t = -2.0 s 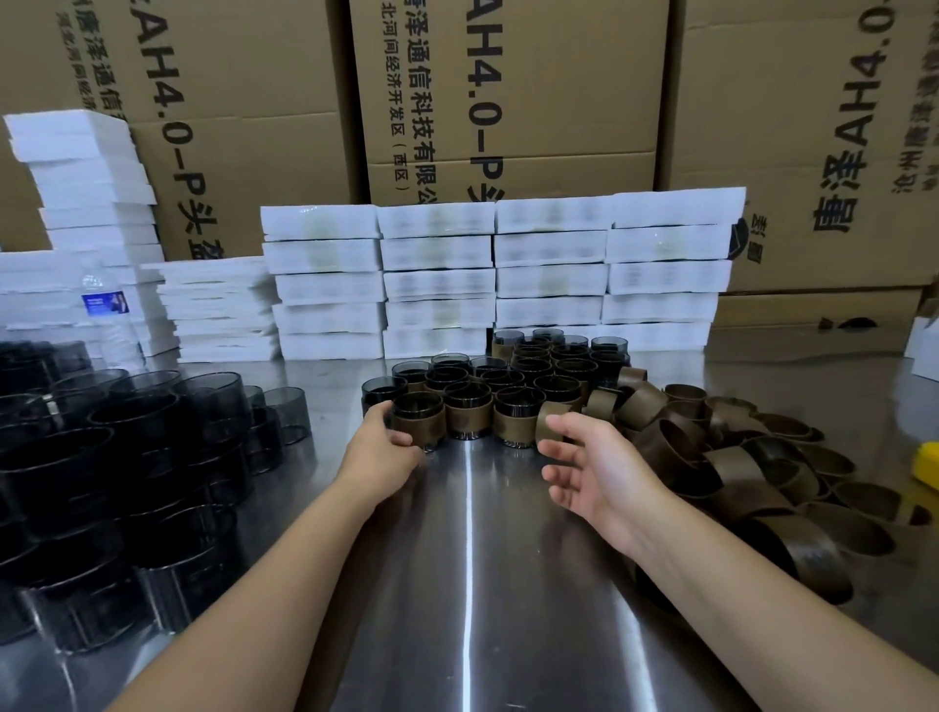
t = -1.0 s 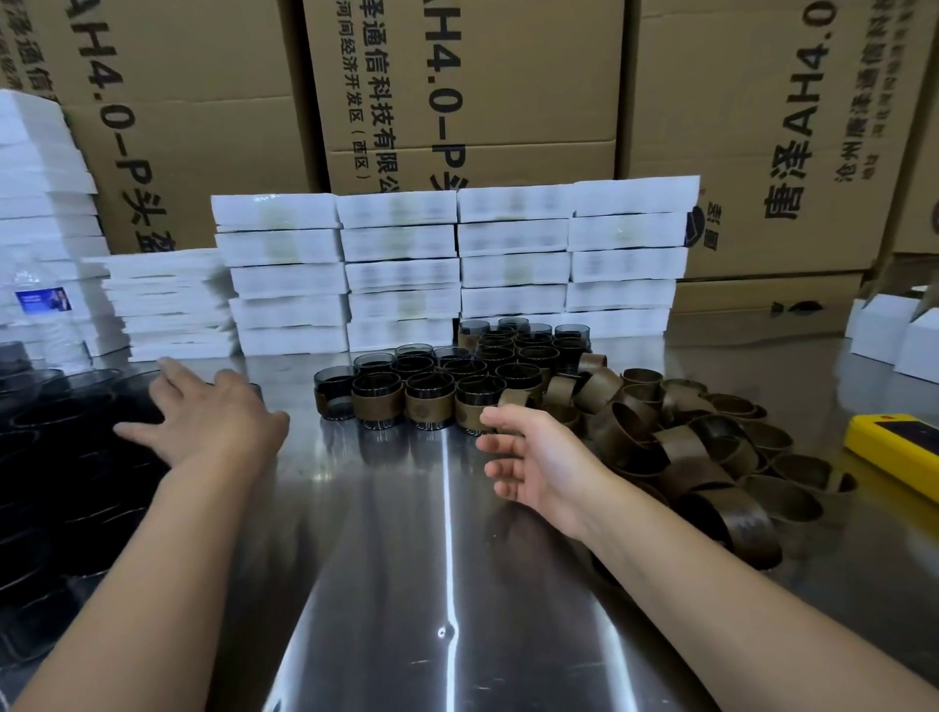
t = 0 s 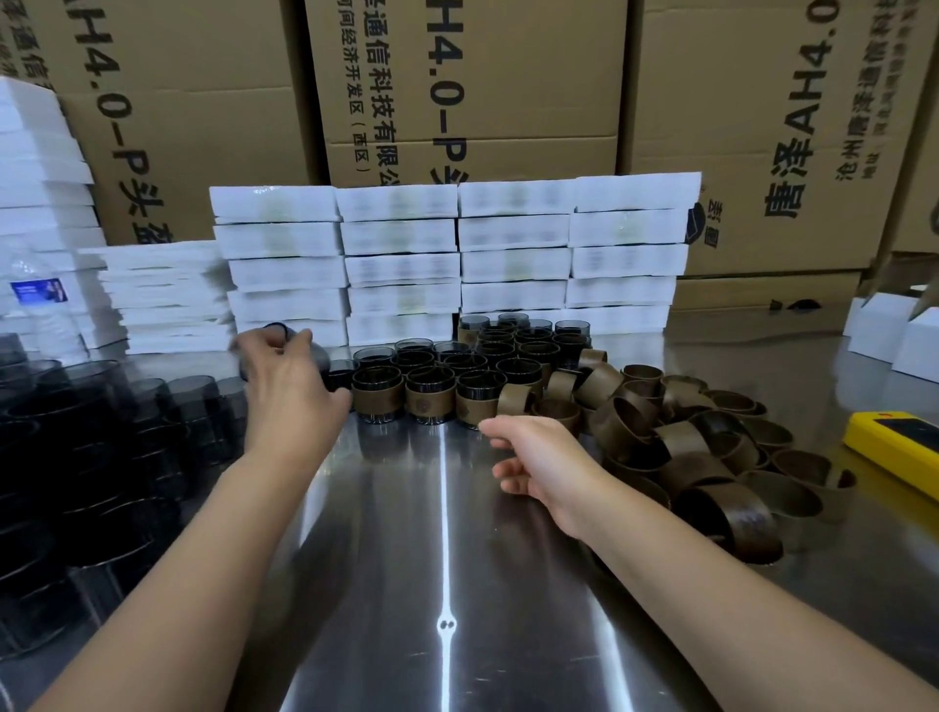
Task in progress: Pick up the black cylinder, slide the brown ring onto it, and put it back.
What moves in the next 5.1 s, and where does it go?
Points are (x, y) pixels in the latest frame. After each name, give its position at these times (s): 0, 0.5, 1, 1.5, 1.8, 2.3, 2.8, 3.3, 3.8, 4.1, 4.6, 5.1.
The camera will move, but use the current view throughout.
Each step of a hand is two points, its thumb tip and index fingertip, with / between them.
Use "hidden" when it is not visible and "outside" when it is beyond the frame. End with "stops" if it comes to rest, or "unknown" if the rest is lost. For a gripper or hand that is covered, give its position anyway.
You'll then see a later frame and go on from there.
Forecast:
smoky black glass cylinder: (279, 349) (399, 372) (401, 408) (440, 419) (433, 417) (441, 418) (440, 434) (444, 432) (449, 430) (457, 426) (455, 413) (459, 401)
brown ring sleeve: (515, 399) (513, 416) (522, 415) (511, 403) (487, 403) (495, 384) (461, 399) (459, 397) (462, 408) (465, 417) stops
left hand: (335, 388)/(304, 338) (440, 384)/(384, 361) (418, 386)/(419, 395) (443, 396)/(454, 404) (434, 392)/(444, 392) (440, 389)/(456, 393) (435, 371)/(483, 395) (456, 392)/(470, 396) (455, 420)/(461, 390) (450, 428)/(455, 385) (444, 402)/(467, 394) (443, 386)/(472, 386)
right hand: (477, 423)/(479, 430) (475, 426)/(489, 404) (488, 423)/(504, 396) (481, 429)/(482, 415) (478, 420)/(500, 405) (485, 385)/(495, 420) (453, 436)/(469, 427) (459, 406)/(489, 357) (479, 416)/(461, 402) (492, 416)/(473, 400) (479, 395)/(475, 399) (491, 386)/(463, 403)

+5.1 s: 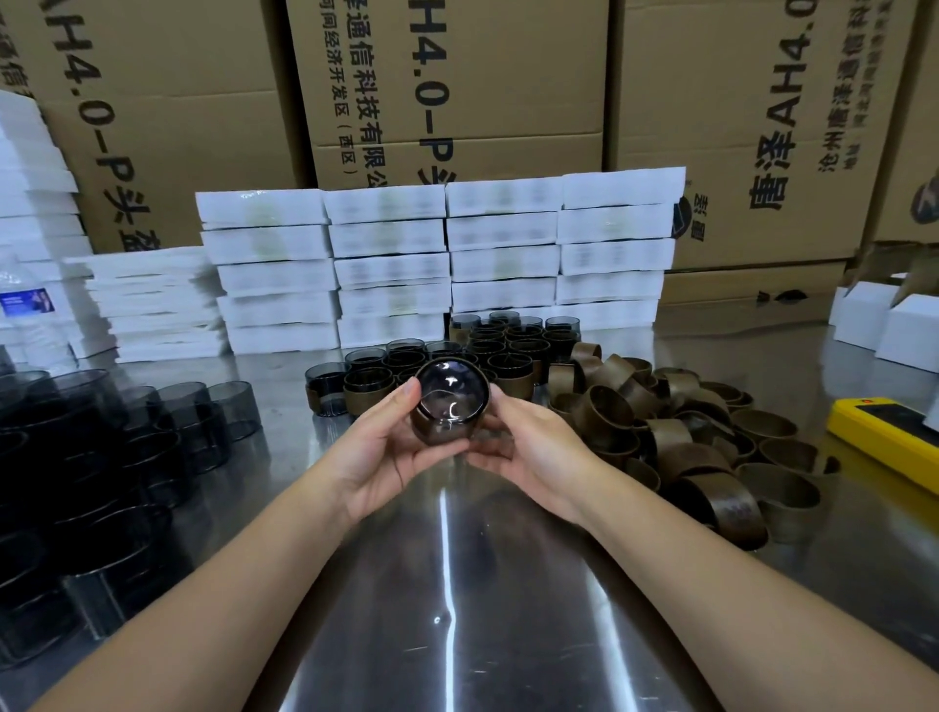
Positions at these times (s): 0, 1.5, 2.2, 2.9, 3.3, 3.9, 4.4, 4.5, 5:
smoky black glass cylinder: (449, 399) (429, 422) (410, 419) (402, 390) stops
brown ring sleeve: (448, 415) (434, 428) (412, 429) (407, 408) (407, 408) (407, 408) (407, 408) hidden hidden
smoky black glass cylinder: (122, 570) (122, 570) (122, 570) (122, 570) (122, 570) (301, 509) (435, 464) (437, 459) (424, 445)
left hand: (431, 385)/(462, 384) (437, 459)/(436, 372) (411, 432)/(363, 410) (438, 461)/(414, 418) (369, 444)/(318, 433) (351, 458)/(308, 442) (483, 504)/(503, 428) (475, 496)/(494, 415) (449, 479)/(453, 410)
right hand: (480, 384)/(453, 402) (496, 407)/(485, 419) (497, 408)/(485, 420) (499, 406)/(484, 422) (495, 407)/(480, 421) (487, 406)/(474, 424) (488, 403)/(468, 416) (488, 398)/(468, 411) (518, 403)/(530, 370)

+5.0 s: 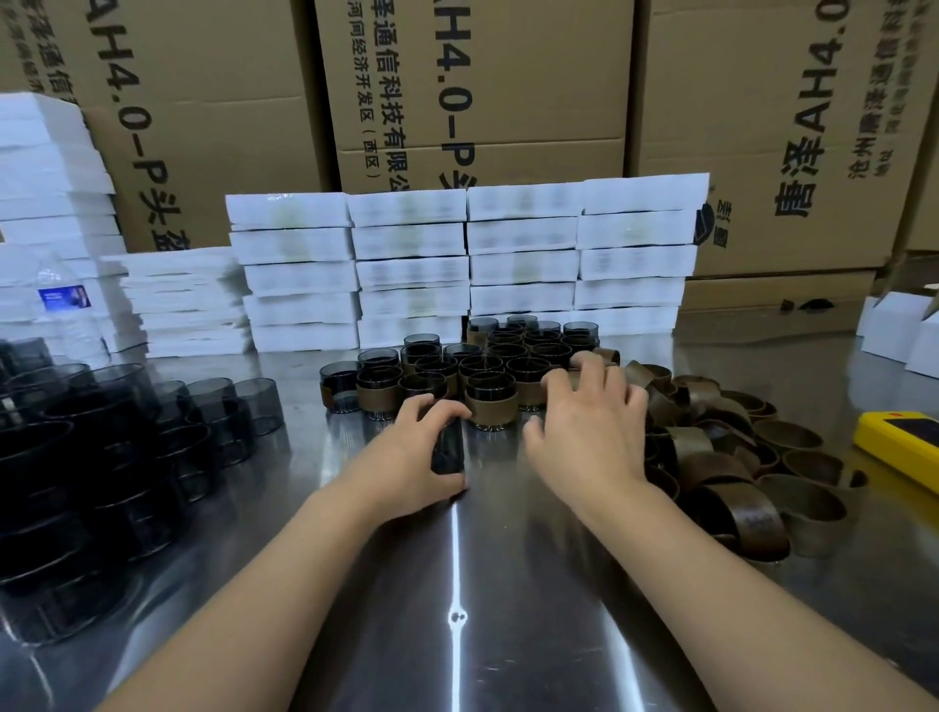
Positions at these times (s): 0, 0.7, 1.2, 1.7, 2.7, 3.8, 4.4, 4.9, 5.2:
smoky black glass cylinder: (445, 445) (421, 422) (432, 428) (449, 432) (452, 439) (454, 442) (457, 434) (465, 427) (464, 429)
brown ring sleeve: (580, 413) (573, 414) (542, 398) (487, 389) (471, 406) (464, 409) (467, 420) (465, 425) (464, 429)
left hand: (466, 480)/(471, 412) (448, 451)/(417, 379) (455, 450)/(424, 398) (465, 422)/(455, 397) (449, 392)/(477, 410) (460, 414)/(471, 408) (463, 433)/(471, 392) (453, 396)/(490, 409) (448, 374)/(491, 406)
right hand: (536, 407)/(550, 374) (591, 414)/(589, 372) (543, 406)/(522, 374) (489, 394)/(494, 368) (488, 392)/(482, 396) (467, 409)/(472, 381) (493, 417)/(476, 397) (485, 380)/(465, 412) (485, 378)/(462, 428)

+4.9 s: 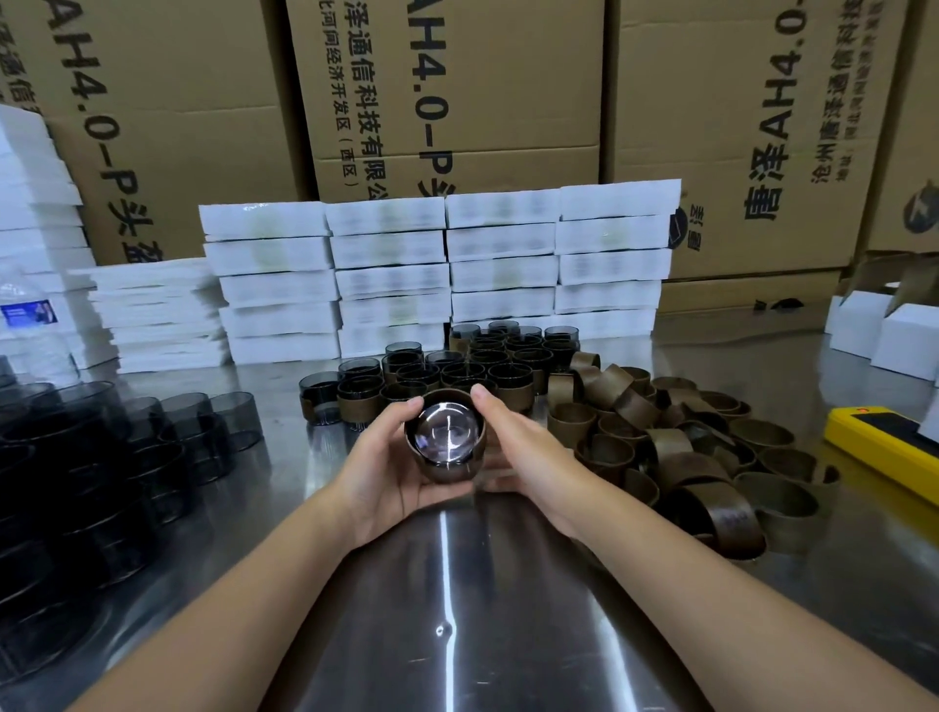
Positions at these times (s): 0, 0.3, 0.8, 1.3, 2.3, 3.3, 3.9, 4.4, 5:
smoky black glass cylinder: (446, 437) (445, 440) (454, 441) (453, 440) (417, 441) (418, 418) stops
brown ring sleeve: (446, 435) (445, 440) (454, 452) (453, 451) (420, 449) (417, 428) stops
smoky black glass cylinder: (204, 448) (204, 448) (204, 448) (204, 448) (204, 448) (204, 448) (192, 437) (381, 442) (409, 427)
brown ring sleeve: (605, 455) (605, 455) (605, 455) (605, 455) (605, 455) (605, 455) (605, 455) (605, 455) (546, 452)
left hand: (433, 406)/(472, 417) (428, 384)/(472, 415) (418, 387)/(466, 419) (426, 391)/(467, 427) (438, 450)/(417, 405) (372, 417)/(350, 432) (300, 445)/(240, 434) (414, 455)/(407, 434) (431, 450)/(426, 402)
right hand: (466, 388)/(447, 421) (465, 387)/(444, 438) (487, 389)/(452, 431) (484, 394)/(454, 436) (482, 407)/(465, 437) (478, 414)/(458, 445) (473, 417)/(452, 452) (468, 426)/(472, 445) (523, 460)/(530, 435)

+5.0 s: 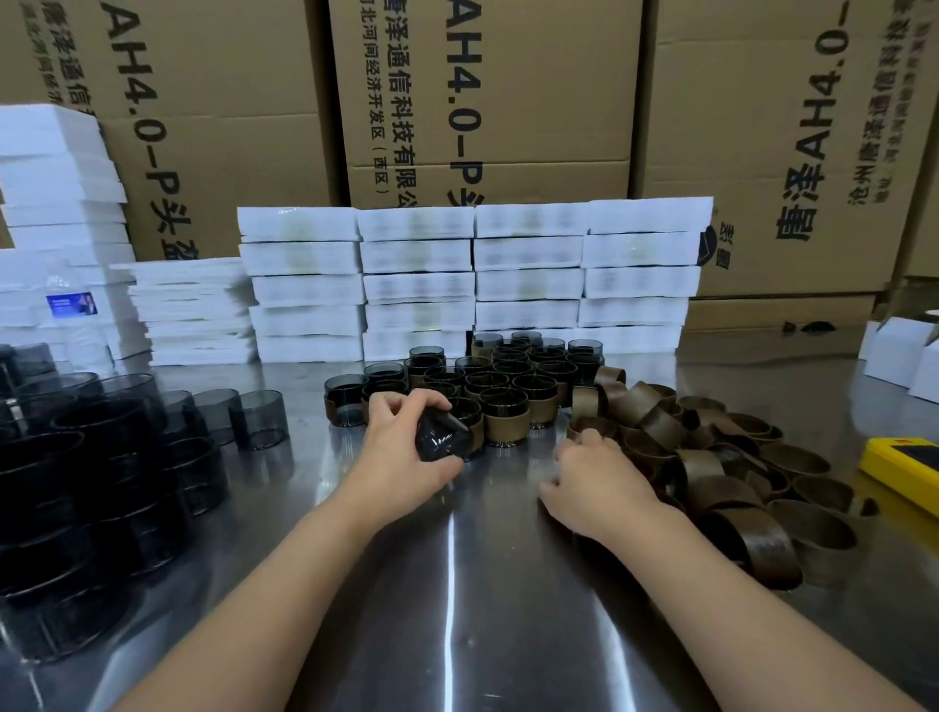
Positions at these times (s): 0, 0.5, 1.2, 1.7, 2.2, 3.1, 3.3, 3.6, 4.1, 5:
smoky black glass cylinder: (442, 435) (426, 418) (442, 432) (452, 440) (460, 452) (468, 465) (469, 468) (466, 468) (467, 456) (473, 451)
brown ring sleeve: (575, 467) (522, 461) (521, 458) (539, 459) (516, 467) (499, 410) (490, 420) (478, 422) (478, 421) (474, 445)
left hand: (456, 458)/(454, 410) (444, 408)/(419, 392) (454, 415)/(456, 412) (458, 422)/(464, 419) (469, 432)/(478, 429) (458, 396)/(497, 435) (460, 400)/(504, 430) (470, 413)/(500, 434) (472, 442)/(487, 433) (456, 459)/(489, 434)
right hand: (547, 473)/(554, 448) (513, 461)/(483, 420) (497, 469)/(487, 428) (505, 462)/(533, 420) (518, 463)/(525, 421) (487, 423)/(513, 441) (479, 431)/(506, 441) (469, 462)/(476, 446) (488, 421)/(499, 390) (489, 433)/(484, 407)

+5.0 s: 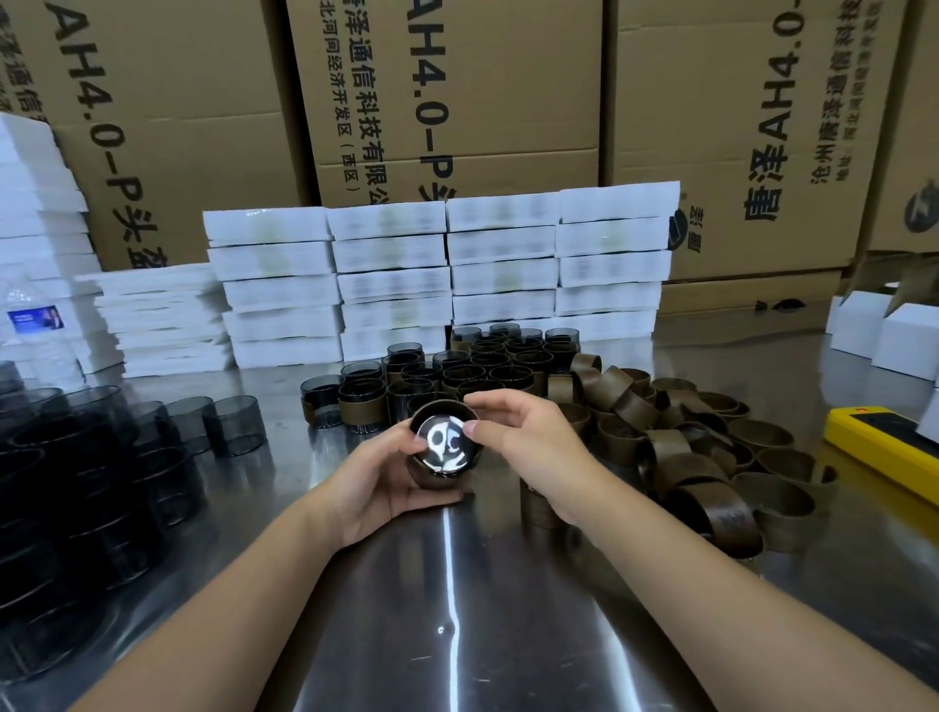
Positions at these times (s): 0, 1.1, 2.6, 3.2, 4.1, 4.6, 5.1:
smoky black glass cylinder: (445, 443) (450, 439) (427, 463) (441, 450) stops
brown ring sleeve: (445, 437) (450, 442) (428, 470) (441, 462) stops
smoky black glass cylinder: (170, 486) (170, 486) (170, 486) (170, 486) (209, 466) (369, 442) (372, 442)
left hand: (429, 452)/(463, 426) (419, 386)/(469, 415) (451, 462)/(434, 444) (436, 441)/(401, 375) (329, 445)/(285, 415) (384, 459)/(379, 406) (375, 445)/(372, 433)
right hand: (461, 425)/(456, 400) (482, 385)/(475, 427) (483, 402)/(505, 443) (479, 406)/(478, 415) (473, 411)/(497, 455) (512, 439)/(523, 434) (494, 480)/(541, 432)

